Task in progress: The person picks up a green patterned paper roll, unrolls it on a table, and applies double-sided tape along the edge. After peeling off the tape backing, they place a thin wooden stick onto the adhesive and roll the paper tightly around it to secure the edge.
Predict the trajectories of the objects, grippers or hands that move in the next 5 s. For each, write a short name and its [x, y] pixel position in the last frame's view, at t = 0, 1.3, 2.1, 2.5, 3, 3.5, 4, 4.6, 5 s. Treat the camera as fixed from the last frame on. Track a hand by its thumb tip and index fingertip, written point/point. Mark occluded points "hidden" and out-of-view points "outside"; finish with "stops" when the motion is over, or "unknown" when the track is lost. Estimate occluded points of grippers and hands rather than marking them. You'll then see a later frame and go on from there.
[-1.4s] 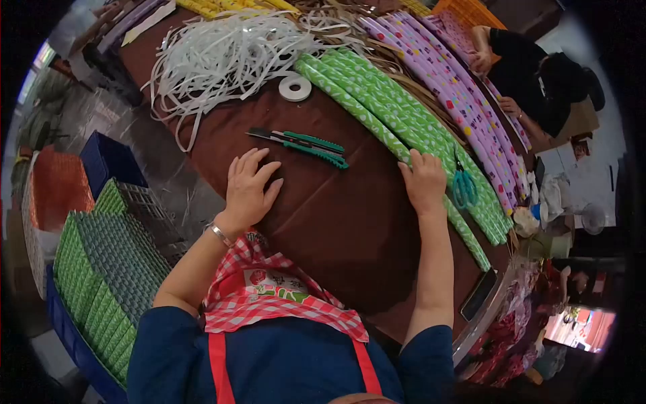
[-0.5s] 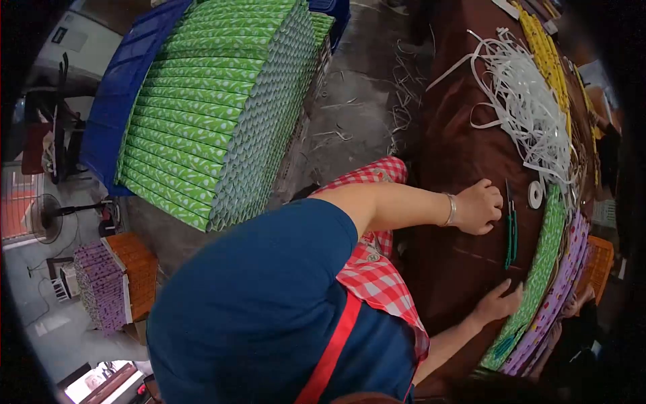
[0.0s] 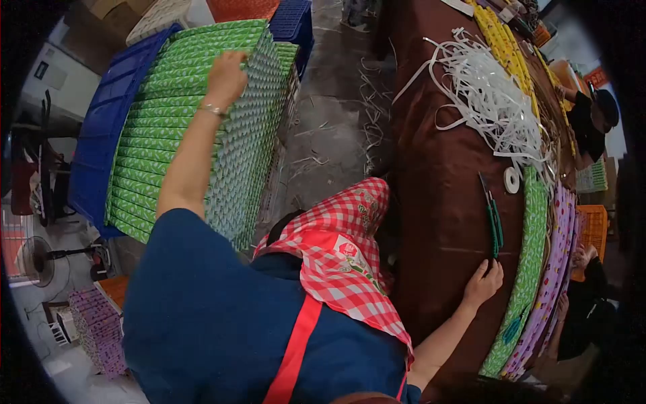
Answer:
green patterned paper roll: [207, 50] [421, 265] [456, 307] [461, 287] [463, 289] [462, 293] [458, 296] [447, 320] [449, 323]
left hand: [237, 69]/[244, 58] [431, 321]/[447, 310] [446, 233]/[458, 226] [463, 236]/[469, 236] [468, 240]/[476, 241] [468, 232]/[478, 236] [468, 234]/[476, 238] [452, 268]/[470, 260] [459, 266]/[477, 259]
right hand: [486, 261]/[495, 259] [438, 329]/[449, 333] [440, 384]/[453, 382] [434, 385]/[448, 380] [431, 385]/[441, 380] [433, 385]/[444, 381] [428, 379]/[438, 378] [419, 368]/[428, 377] [417, 369]/[426, 380]

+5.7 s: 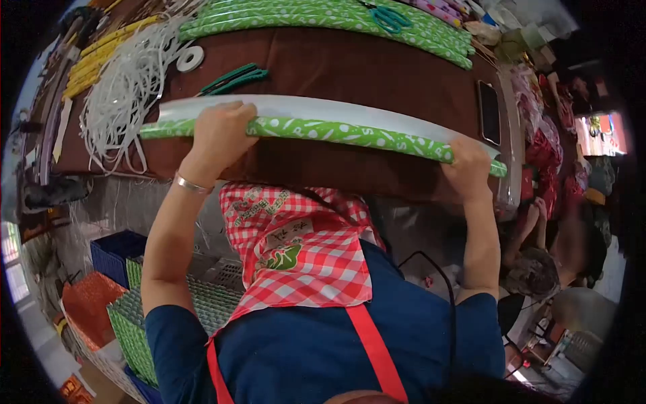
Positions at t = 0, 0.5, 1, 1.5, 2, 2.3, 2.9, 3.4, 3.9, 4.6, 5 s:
green patterned paper roll: [328, 129] [317, 125] [319, 140] [350, 148] [355, 147] [352, 146] [311, 144] [347, 146] [354, 145] [354, 146] [343, 142]
left hand: [252, 135]/[246, 121] [265, 131]/[256, 116] [276, 153]/[262, 130] [269, 155]/[258, 131] [270, 158]/[257, 129] [269, 156]/[257, 133] [271, 156]/[257, 136] [283, 159]/[279, 134] [297, 153]/[296, 134] [307, 154]/[313, 136] [321, 149]/[326, 131]
right hand: [446, 154]/[450, 147] [421, 156]/[441, 141] [421, 165]/[442, 150] [425, 167]/[438, 156] [422, 166]/[443, 142] [424, 161]/[439, 142] [431, 166]/[440, 152] [422, 169]/[439, 154] [479, 176]/[493, 169] [474, 183]/[490, 173] [436, 175]/[442, 157]

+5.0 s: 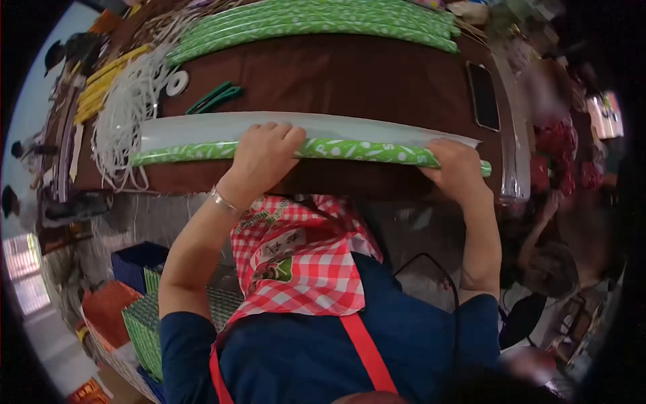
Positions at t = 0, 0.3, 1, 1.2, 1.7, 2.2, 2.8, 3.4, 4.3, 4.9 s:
green patterned paper roll: [313, 146] [302, 149] [300, 144] [299, 145] [299, 146] [301, 146] [296, 156] [294, 154] [293, 154] [287, 151]
left hand: [292, 156]/[291, 138] [267, 165]/[260, 150] [261, 162]/[258, 148] [256, 159]/[255, 148] [255, 165]/[258, 153] [262, 160]/[262, 144] [273, 180]/[262, 151] [277, 175]/[265, 149] [273, 163]/[263, 146] [269, 147]/[257, 142]
right hand: [423, 171]/[427, 150] [435, 167]/[437, 148] [443, 177]/[448, 163] [445, 166]/[450, 155] [447, 160]/[450, 150] [439, 162]/[444, 153] [419, 163]/[436, 138] [426, 162]/[441, 152] [365, 163]/[371, 153] [359, 156]/[368, 148]

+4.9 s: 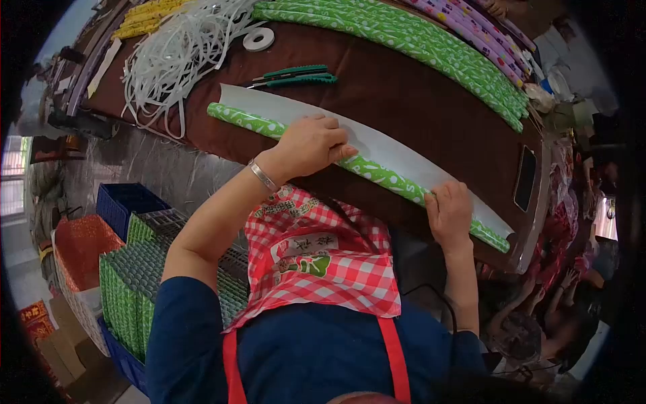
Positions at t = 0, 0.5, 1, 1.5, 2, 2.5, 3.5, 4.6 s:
green patterned paper roll: [363, 165] [356, 162] [414, 186] [422, 190] [446, 194] [450, 192] [459, 193] [425, 207]
white double-sided tape roll: [258, 38] [263, 34] [336, 38] [463, 162] [467, 179] [468, 180] [464, 179] [464, 186]
left hand: [348, 154]/[336, 143] [276, 40]/[253, 33] [325, 39]/[327, 36] [464, 145]/[462, 162] [465, 169]/[458, 183] [468, 171]/[461, 183] [462, 179]/[457, 187] [467, 189]/[458, 189]
right hand: [426, 196]/[435, 192] [428, 193]/[435, 191] [424, 193]/[436, 191] [421, 199]/[434, 193] [481, 197]/[486, 193] [485, 194]/[485, 191] [496, 206]/[494, 205] [510, 226]/[509, 228]

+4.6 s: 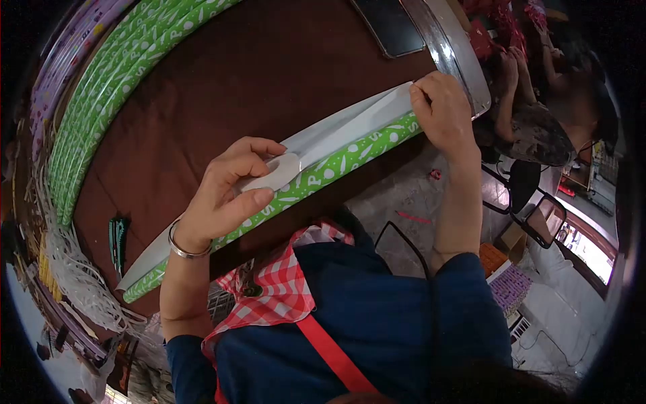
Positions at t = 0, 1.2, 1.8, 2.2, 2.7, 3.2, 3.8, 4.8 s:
green patterned paper roll: [288, 192] [297, 187] [295, 190] [294, 189] [294, 191] [290, 191] [287, 193] [280, 206]
white double-sided tape roll: [273, 175] [257, 163] [251, 161] [247, 158] stops
left hand: [269, 194]/[271, 185] [273, 188]/[253, 172] [265, 182]/[247, 171] [262, 176]/[243, 168] [258, 176]/[236, 171] [257, 170]/[235, 164] [258, 173]/[237, 167] [259, 173]/[242, 164]
right hand: [415, 89]/[418, 89] [418, 87]/[422, 88] [416, 85]/[422, 88] [415, 83]/[423, 89] [418, 84]/[431, 91] [412, 83]/[414, 78] [377, 104]/[412, 88] [372, 105]/[405, 90]

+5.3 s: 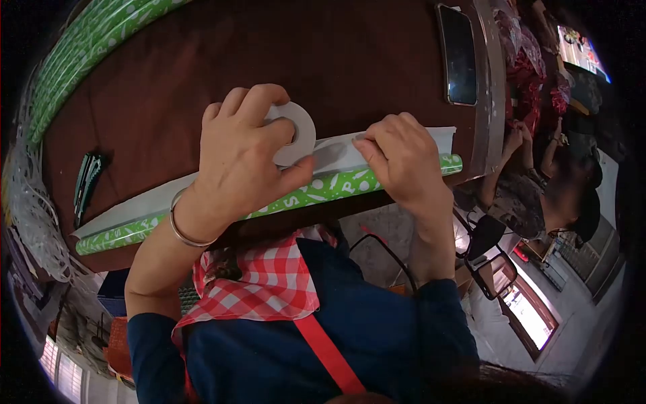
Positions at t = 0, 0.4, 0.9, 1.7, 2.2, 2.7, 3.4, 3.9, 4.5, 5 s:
green patterned paper roll: [278, 200] [275, 201] [274, 200] [240, 196] [223, 194] [223, 193] [222, 193] [222, 192] [223, 192] [210, 198]
white double-sided tape roll: [286, 133] [289, 139] [283, 135] [290, 131] [113, 231] [86, 244] [87, 226] [87, 223] [89, 219] [90, 217]
left hand: [297, 160]/[283, 144] [296, 167]/[280, 151] [297, 161]/[281, 145] [304, 173]/[280, 145] [120, 241]/[119, 223] [90, 248]/[90, 247] [95, 217]/[84, 228] [97, 213]/[85, 225] [99, 210]/[84, 221] [99, 208]/[85, 216]

